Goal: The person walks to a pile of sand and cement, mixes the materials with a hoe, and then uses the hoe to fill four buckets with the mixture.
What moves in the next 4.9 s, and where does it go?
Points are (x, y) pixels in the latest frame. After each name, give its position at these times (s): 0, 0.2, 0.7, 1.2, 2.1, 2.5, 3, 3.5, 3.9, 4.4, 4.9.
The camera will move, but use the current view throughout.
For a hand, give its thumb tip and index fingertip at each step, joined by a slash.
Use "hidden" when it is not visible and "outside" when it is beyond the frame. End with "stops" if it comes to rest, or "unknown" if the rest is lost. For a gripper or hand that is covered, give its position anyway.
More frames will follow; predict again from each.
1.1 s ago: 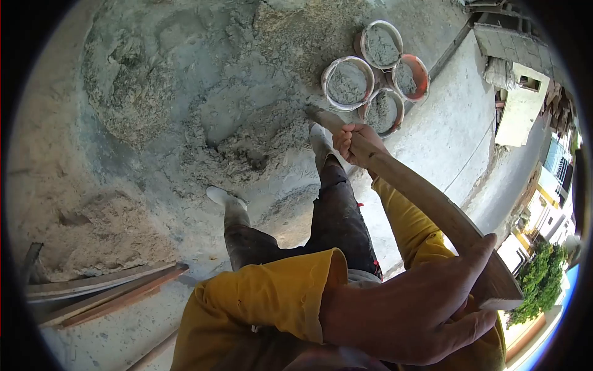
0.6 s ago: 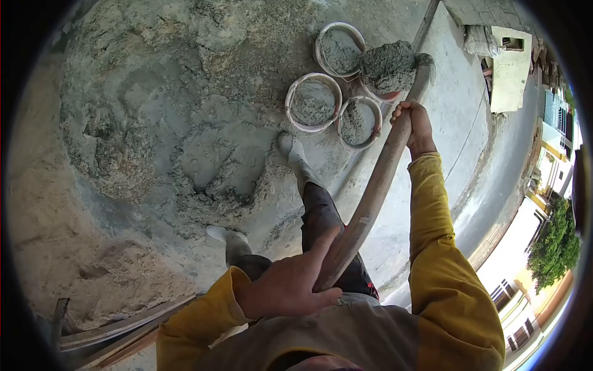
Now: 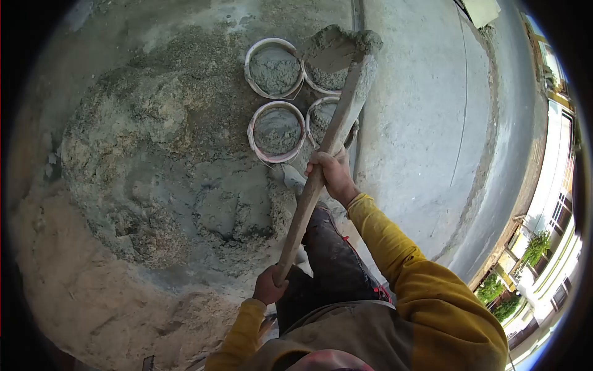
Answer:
wooden-handled hoe: (326, 153) (271, 188) (224, 272) (221, 272) (225, 267) stops
cement-stained reddish bucket of mortar: (324, 121) (324, 121) (324, 121) (324, 121) (324, 121) (324, 121) (333, 122) (349, 123) (369, 119) (372, 104) (376, 98)
left hand: (288, 282)/(281, 271) (278, 349)/(266, 341) (240, 322)/(239, 325) (237, 324)/(227, 321) (353, 227)/(317, 209) (356, 208)/(336, 198) (355, 195)/(336, 187) (355, 196)/(338, 189) (357, 192)/(340, 186) stops
right hand: (315, 155)/(314, 155) (262, 219)/(266, 200) (400, 239)/(404, 233) (415, 240)/(414, 237) (360, 161)/(357, 157) (339, 169)/(340, 164) (342, 135)/(347, 139) (360, 124)/(364, 136) (383, 109)/(379, 123) (380, 92)/(387, 104) (391, 95)/(395, 107)

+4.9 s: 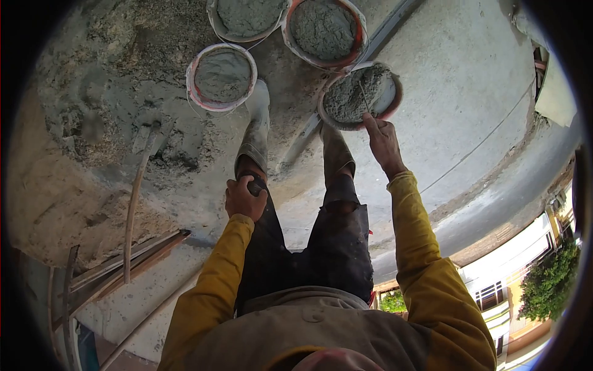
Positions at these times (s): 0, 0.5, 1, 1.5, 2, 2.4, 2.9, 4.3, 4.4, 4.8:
pinkish-white bucket of mortar: (221, 77) (221, 77) (213, 78) (217, 89) (238, 74) (219, 73) (225, 68) (232, 68) (232, 69) (226, 68)
cement-stained reddish bucket of mortar: (359, 96) (350, 97) (340, 96) (340, 96) (342, 96) (344, 96) (351, 96) stops
left hand: (263, 193)/(251, 179) (217, 123)/(216, 129) (205, 99)/(210, 108) (211, 92)/(219, 105) (230, 78)/(232, 88) (210, 86)/(213, 107) (205, 82)/(204, 100) (222, 80)/(220, 99) (223, 77)/(225, 96) (220, 75)/(221, 93)
right hand: (366, 114)/(363, 129) (364, 110)/(371, 134) (350, 100)/(354, 122) (351, 106)/(354, 127) (356, 109)/(352, 126) (356, 107)/(353, 127) (369, 103)/(356, 110) (367, 103)/(356, 121) (364, 104)/(357, 118) (355, 113)/(368, 127)

